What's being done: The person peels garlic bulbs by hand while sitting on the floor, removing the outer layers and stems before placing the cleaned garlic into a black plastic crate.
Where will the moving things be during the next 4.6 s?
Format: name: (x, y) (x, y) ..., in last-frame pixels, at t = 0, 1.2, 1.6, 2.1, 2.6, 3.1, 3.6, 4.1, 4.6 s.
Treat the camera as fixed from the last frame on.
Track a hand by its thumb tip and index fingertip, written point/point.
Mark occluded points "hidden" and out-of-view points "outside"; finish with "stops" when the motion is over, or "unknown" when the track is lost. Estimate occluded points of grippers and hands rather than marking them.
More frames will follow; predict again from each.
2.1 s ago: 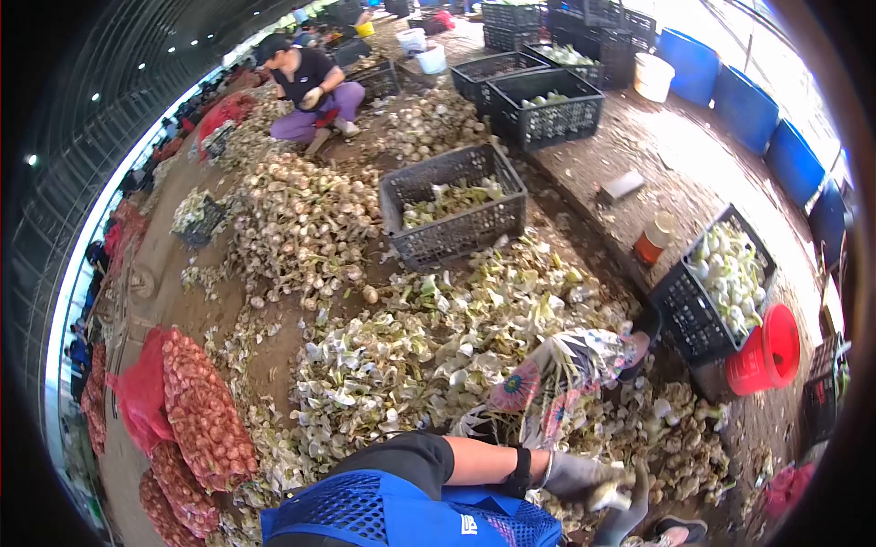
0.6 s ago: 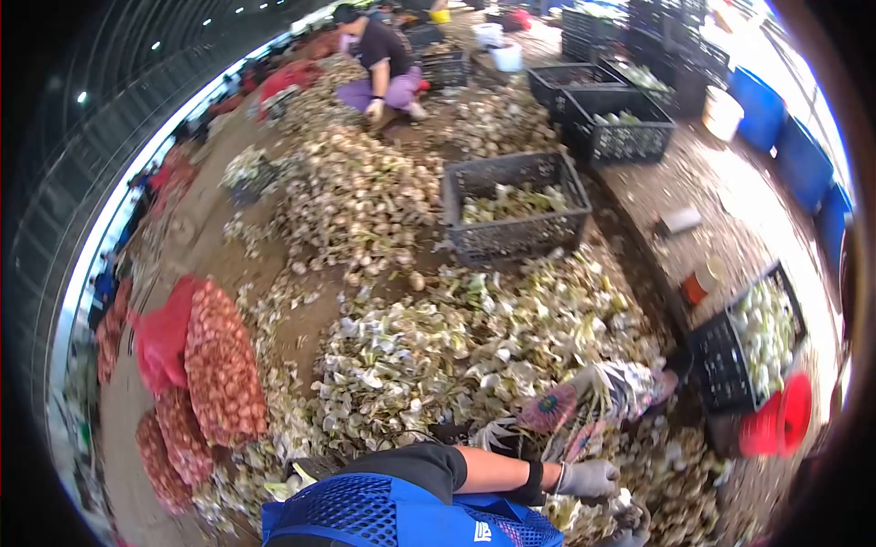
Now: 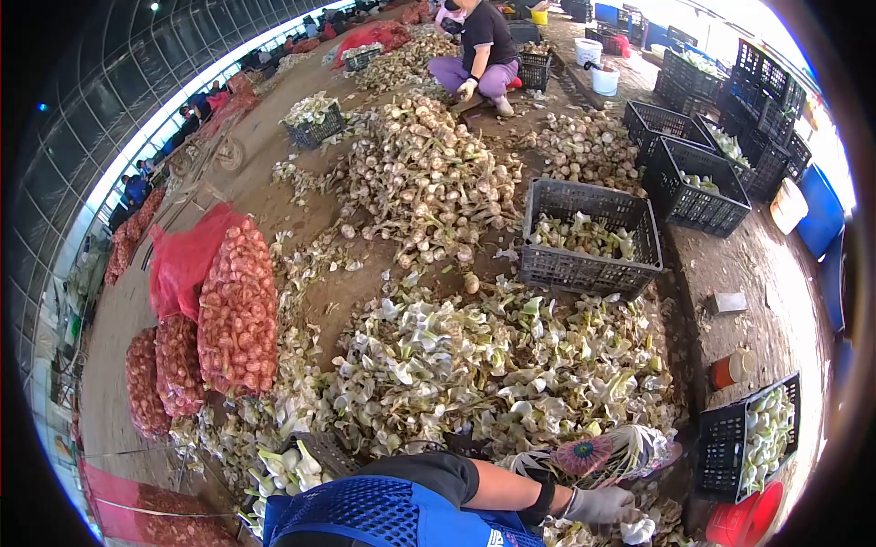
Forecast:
garlic bulb: (637, 526) outside (694, 534) hidden hidden hidden hidden hidden hidden
left hand: (634, 517)/(622, 512) outside (613, 523)/(612, 521) (691, 441)/(689, 452) (673, 504)/(661, 517) (625, 539)/(616, 542) outside/(630, 543) outside/(638, 539) outside/(648, 533)
right hand: (641, 498)/(641, 485) outside outside/(699, 546) outside outside outside outside outside outside

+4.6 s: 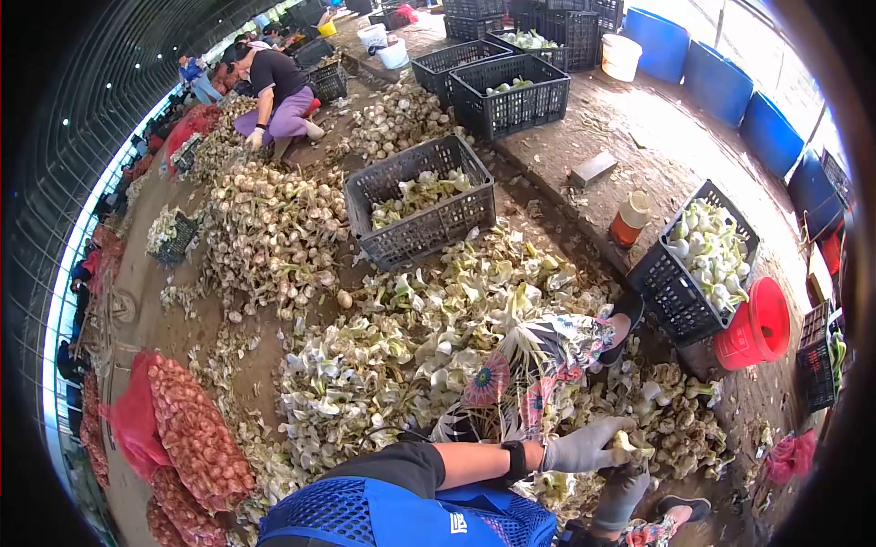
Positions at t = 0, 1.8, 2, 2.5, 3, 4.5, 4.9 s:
garlic bulb with stem: (623, 446) (621, 464) (635, 464) (632, 467) (618, 483) hidden hidden
garlic bulb with stem: (653, 480) (653, 480) (653, 480) (653, 480) (653, 480) (642, 485) (617, 449)
left hand: (629, 453)/(632, 419) (625, 438)/(621, 441) (624, 441)/(620, 445) (619, 435)/(623, 415) (610, 487)/(610, 480) (618, 451)/(609, 447) (621, 459)/(621, 442)
right hand: (635, 451)/(629, 442) (630, 469)/(630, 457) (634, 475)/(630, 466) (645, 477)/(647, 473) (629, 486)/(628, 483) (642, 488)/(651, 481) (627, 467)/(640, 452)

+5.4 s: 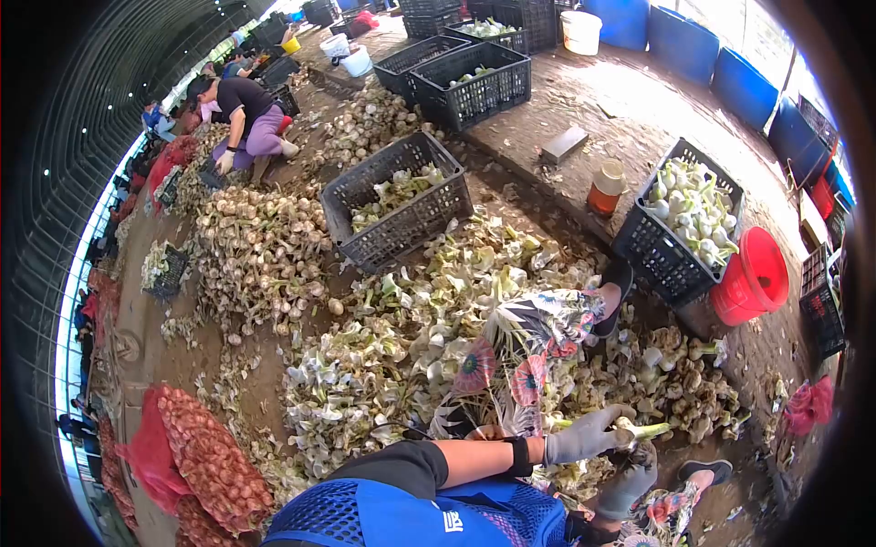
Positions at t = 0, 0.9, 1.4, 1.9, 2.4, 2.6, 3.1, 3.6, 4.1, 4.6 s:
garlic bulb with stem: (624, 432) (611, 448) (623, 441) (631, 459) (638, 452) (632, 451) (625, 455) (613, 462) (618, 440) (616, 439)
left hand: (632, 439)/(630, 413) (626, 421)/(609, 452) (621, 420)/(625, 416) (622, 442)/(626, 424) (617, 454)/(612, 450) (616, 455)/(615, 453) (614, 456)/(608, 461) (624, 440)/(617, 440) (630, 435)/(626, 430) (627, 433)/(628, 426)
right hand: (642, 446)/(637, 436) (634, 445)/(636, 433) (643, 456)/(641, 445) (647, 462)/(642, 456) (650, 459)/(656, 455) (635, 458)/(649, 455) (636, 457)/(641, 456) (635, 456)/(634, 449) (610, 463)/(605, 455) (615, 462)/(612, 450)

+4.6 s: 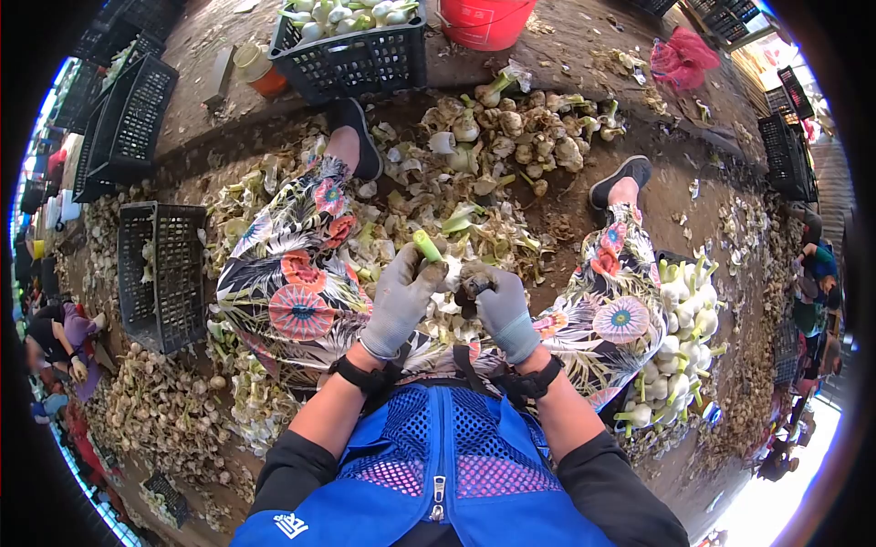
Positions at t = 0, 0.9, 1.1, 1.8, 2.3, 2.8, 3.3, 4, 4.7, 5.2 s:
garlic bulb with stem: (446, 272) (439, 276) (432, 269) (706, 368) hidden hidden hidden hidden hidden hidden
large garlic bulb with stem: hidden hidden hidden hidden hidden (512, 117) (441, 236) (442, 275) (435, 286) (434, 270)
left hand: (441, 263)/(443, 248) (432, 255)/(437, 249) (423, 254)/(428, 252) (499, 278)/(499, 274) (450, 248)/(452, 249) (445, 223)/(446, 229) (463, 242)/(435, 213) (421, 265)/(449, 258) (428, 285)/(434, 269) (425, 280)/(418, 243)
right hand: (479, 287)/(464, 277) (467, 283)/(469, 269) (470, 316)/(471, 300) (695, 385)/(712, 370) (583, 199)/(579, 181) (506, 134)/(507, 114) (480, 233)/(486, 196) (476, 269)/(462, 265) (501, 264)/(497, 267) (475, 282)/(466, 270)

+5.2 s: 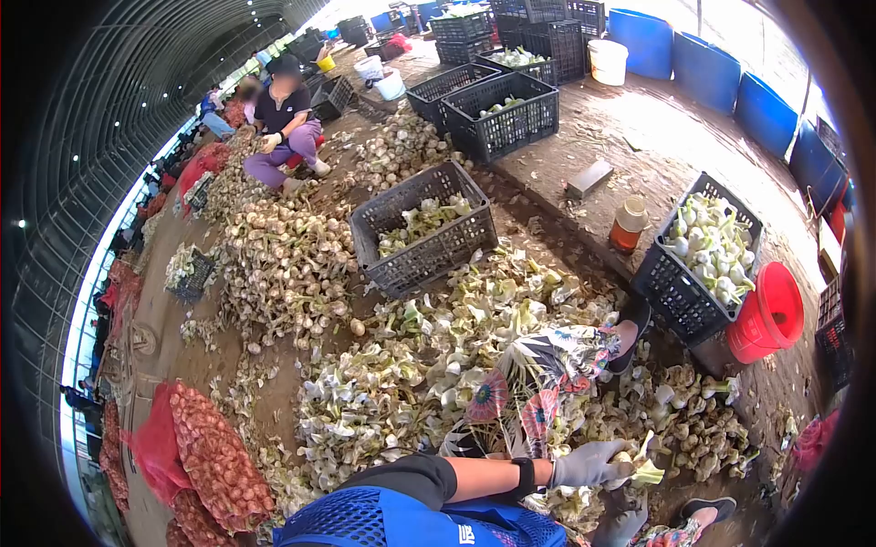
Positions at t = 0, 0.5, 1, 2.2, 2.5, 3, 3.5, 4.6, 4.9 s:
large garlic bulb with stem: (623, 469) (619, 473) (595, 492) (629, 495) (647, 515) (636, 505) (640, 518) (638, 509) (638, 518)
left hand: (632, 473)/(630, 448) (615, 458)/(619, 460) (623, 465)/(620, 486) (632, 491)/(624, 487) (652, 490)/(640, 503) (636, 495)/(643, 486) (588, 507)/(590, 500) (636, 508)/(640, 515) (638, 506)/(638, 491)
right hand: (627, 493)/(628, 483) (627, 488)/(628, 478) (624, 484)/(632, 467) (656, 509)/(653, 501) (660, 526)/(660, 510) (633, 525)/(653, 511) (655, 527)/(660, 520) (659, 519)/(658, 504) (654, 521)/(656, 509)

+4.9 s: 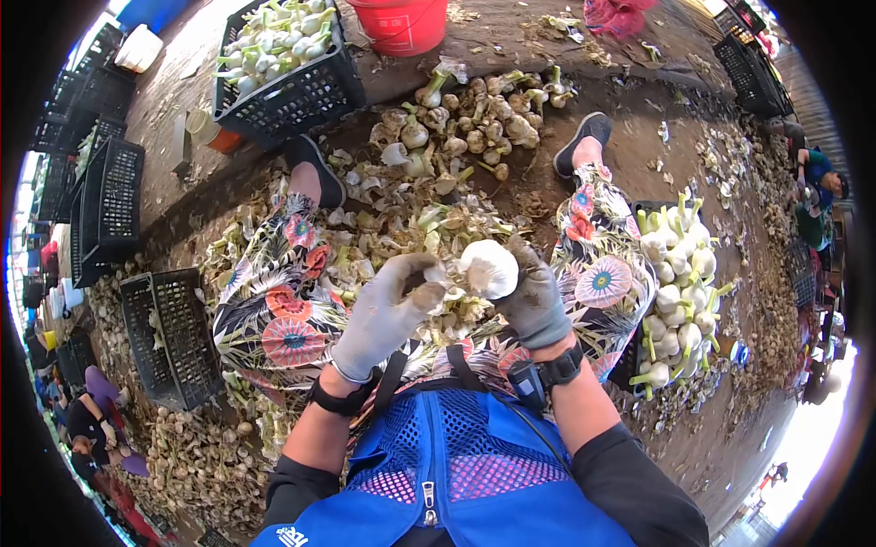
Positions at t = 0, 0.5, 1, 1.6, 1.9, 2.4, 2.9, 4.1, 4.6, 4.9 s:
large garlic bulb with stem: (489, 269) (488, 276) (492, 296) (714, 304) (698, 285) hidden hidden hidden hidden hidden
garlic bulb with stem: hidden hidden hidden hidden hidden (529, 113) (480, 175) (431, 320) (477, 254) (471, 259)
left hand: (441, 289)/(433, 269) (473, 303)/(481, 300) (483, 309)/(482, 308) (479, 281)/(479, 278) (457, 269)/(460, 274) (420, 252)/(421, 245) (423, 221)/(423, 218) (444, 325)/(449, 298) (424, 310)/(424, 304) (439, 311)/(414, 292)
right hand: (504, 254)/(489, 243) (528, 259)/(516, 254) (524, 280)/(518, 275) (724, 298)/(734, 289) (718, 292)/(723, 274) (537, 118)/(536, 107) (476, 182)/(480, 158) (438, 291)/(416, 259) (506, 239)/(494, 240) (510, 242)/(495, 243)

